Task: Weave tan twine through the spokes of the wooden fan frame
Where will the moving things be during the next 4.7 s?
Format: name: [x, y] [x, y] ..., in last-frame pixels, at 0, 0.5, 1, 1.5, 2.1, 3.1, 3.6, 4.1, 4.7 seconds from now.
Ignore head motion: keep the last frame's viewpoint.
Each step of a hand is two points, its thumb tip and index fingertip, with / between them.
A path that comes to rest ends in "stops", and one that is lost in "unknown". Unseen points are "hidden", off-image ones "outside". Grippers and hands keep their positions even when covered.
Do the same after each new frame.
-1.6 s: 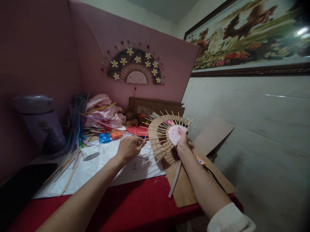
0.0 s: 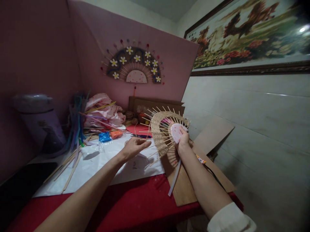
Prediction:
tan twine: [148, 134] [132, 142] [133, 141] [133, 140] [135, 137] stops
left hand: [150, 141]/[149, 146] [154, 150]/[150, 151] [154, 151]/[153, 148] [148, 143]/[148, 135] [144, 147]/[150, 136] [150, 148]/[153, 142] stops

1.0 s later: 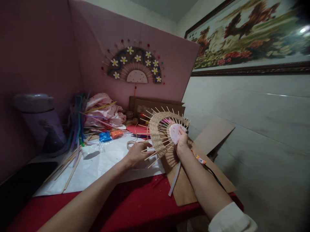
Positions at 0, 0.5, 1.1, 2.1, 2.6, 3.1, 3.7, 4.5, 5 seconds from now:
left hand: [154, 151]/[153, 148] [149, 143]/[149, 135] [144, 147]/[150, 136] [150, 148]/[153, 142] [150, 146]/[153, 142] [151, 150]/[154, 144] [149, 148]/[154, 143] [155, 147]/[154, 153] [155, 149]/[157, 149]

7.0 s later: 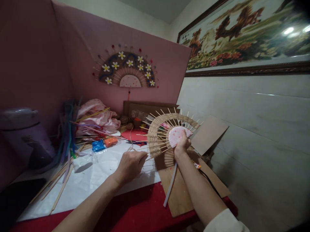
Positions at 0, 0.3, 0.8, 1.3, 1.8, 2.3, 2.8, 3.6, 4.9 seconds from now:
woven wooden fan frame with pink center: [170, 128] [172, 127] [177, 124] [173, 126] [169, 128] [172, 129] [171, 129] [170, 128] [167, 122]
tan twine: [132, 146] [132, 141] [132, 140] [133, 145] [133, 146] [133, 142] [132, 144] [132, 146] [139, 146]
left hand: [145, 156]/[146, 158] [140, 152]/[140, 155] [135, 150]/[137, 152] [144, 156]/[147, 157] [147, 158]/[147, 161] [147, 154]/[146, 152] unknown
right hand: [183, 130]/[183, 131] [186, 128]/[185, 130] [190, 128]/[189, 129] [187, 128]/[186, 129] [183, 130]/[183, 131] [186, 130]/[183, 132] [184, 131]/[180, 131] [184, 132]/[180, 132] [167, 130]/[168, 129]

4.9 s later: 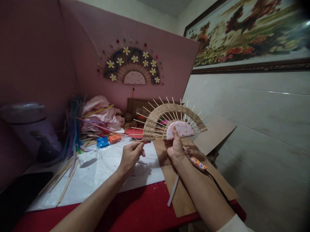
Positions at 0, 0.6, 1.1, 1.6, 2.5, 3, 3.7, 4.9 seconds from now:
woven wooden fan frame with pink center: [172, 120] [172, 120] [173, 121] [178, 119] [176, 120] [176, 120] [176, 121] [166, 125]
tan twine: [143, 143] [142, 142] [140, 140] [138, 137] [135, 142] [137, 138] [137, 138] [137, 148]
left hand: [144, 143]/[146, 147] [143, 143]/[146, 146] [141, 142]/[143, 141] [138, 143]/[139, 143] [146, 151]/[148, 151] [144, 148]/[146, 142] [143, 147]/[145, 143] [140, 142]/[138, 145]

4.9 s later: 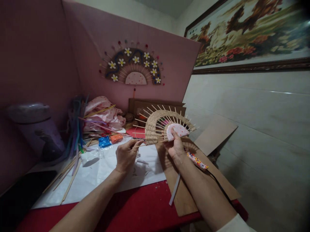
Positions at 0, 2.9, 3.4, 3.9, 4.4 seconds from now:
tan twine: [139, 148] [138, 156] stops
left hand: [142, 142]/[140, 144] [150, 148]/[149, 148] [149, 145]/[149, 142] stops

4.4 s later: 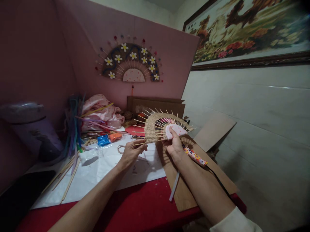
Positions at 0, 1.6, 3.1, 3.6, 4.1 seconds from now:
tan twine: [139, 153] [138, 153] [135, 139] [131, 140] [129, 143]
left hand: [148, 144]/[149, 142] [145, 140]/[146, 141] [134, 137]/[133, 139] [131, 134]/[131, 135] [130, 133]/[130, 134]

